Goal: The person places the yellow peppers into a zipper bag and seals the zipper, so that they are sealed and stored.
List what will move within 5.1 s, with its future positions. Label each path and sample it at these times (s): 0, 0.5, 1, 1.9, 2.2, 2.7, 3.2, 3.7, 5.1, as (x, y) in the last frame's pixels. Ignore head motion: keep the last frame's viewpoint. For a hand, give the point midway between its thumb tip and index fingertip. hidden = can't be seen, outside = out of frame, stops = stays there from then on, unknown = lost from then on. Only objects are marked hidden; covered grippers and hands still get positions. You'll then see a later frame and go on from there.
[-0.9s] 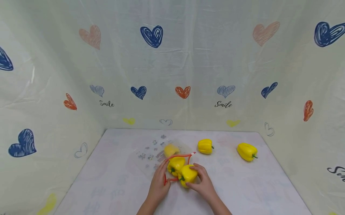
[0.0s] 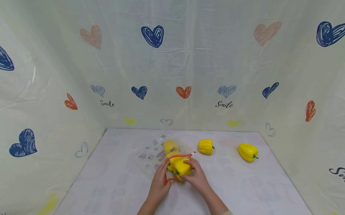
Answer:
yellow bell pepper: (182, 169) (181, 166) (179, 165) (176, 163) (176, 163) (176, 162) (174, 163) stops
yellow bell pepper: (174, 160) (172, 156) (171, 155) (169, 153) stops
right hand: (180, 170) (178, 167) (177, 166) (176, 165) (176, 165) (180, 165) (193, 159) (204, 153) (209, 145)

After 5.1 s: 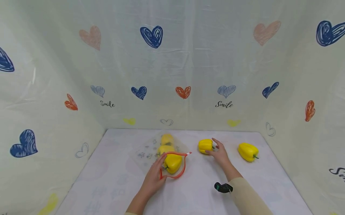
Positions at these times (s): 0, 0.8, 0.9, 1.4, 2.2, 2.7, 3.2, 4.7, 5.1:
short yellow bell pepper: (205, 146) (206, 146) (206, 147) (205, 150) (203, 158) (199, 166) (194, 170) (182, 173) (178, 171)
right hand: (209, 145) (208, 146) (208, 146) (208, 149) (205, 157) (202, 165) (196, 170) (183, 172) (179, 171)

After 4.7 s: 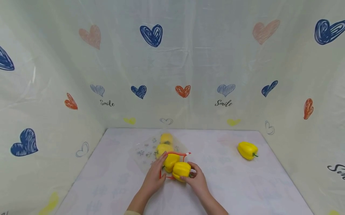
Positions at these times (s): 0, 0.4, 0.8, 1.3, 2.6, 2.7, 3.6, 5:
short yellow bell pepper: (182, 171) (178, 169) (174, 167) (171, 165) (166, 165) stops
right hand: (183, 171) (179, 169) (175, 167) (171, 165) (164, 164) (163, 165) (170, 169) (217, 165)

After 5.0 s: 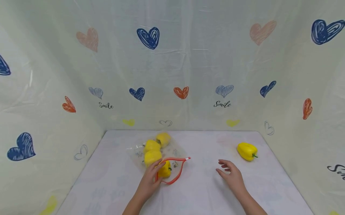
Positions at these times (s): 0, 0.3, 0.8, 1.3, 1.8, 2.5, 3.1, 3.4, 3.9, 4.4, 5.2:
long yellow bell pepper: (247, 152) (247, 152) (247, 152) (247, 152) (247, 150) (247, 150) (245, 152) (243, 154) (237, 155) (228, 153) (213, 156)
right hand: (217, 167) (227, 163) (242, 160) (253, 158) (254, 157) (254, 154) (252, 154) (250, 154) (243, 155) (233, 156) (217, 158)

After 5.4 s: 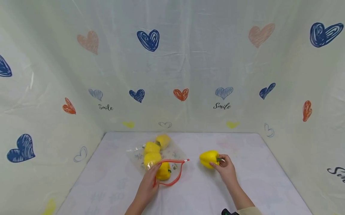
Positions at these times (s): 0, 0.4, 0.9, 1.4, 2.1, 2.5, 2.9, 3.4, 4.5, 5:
long yellow bell pepper: (210, 159) (205, 162) (196, 168) (188, 172) (181, 174) (180, 173) (179, 172) (180, 170) (182, 167) (180, 166)
right hand: (214, 162) (209, 165) (201, 172) (192, 174) (182, 174) (179, 174) (178, 173) (178, 173) (181, 169) (179, 167)

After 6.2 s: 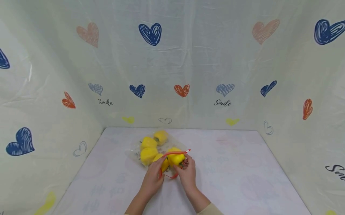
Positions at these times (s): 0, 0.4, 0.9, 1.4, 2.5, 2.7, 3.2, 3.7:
long yellow bell pepper: (176, 157) (176, 156) (174, 153) (173, 152) (168, 150) stops
right hand: (177, 161) (177, 160) (175, 159) (172, 160) (170, 161) (172, 162) (180, 160) (187, 155)

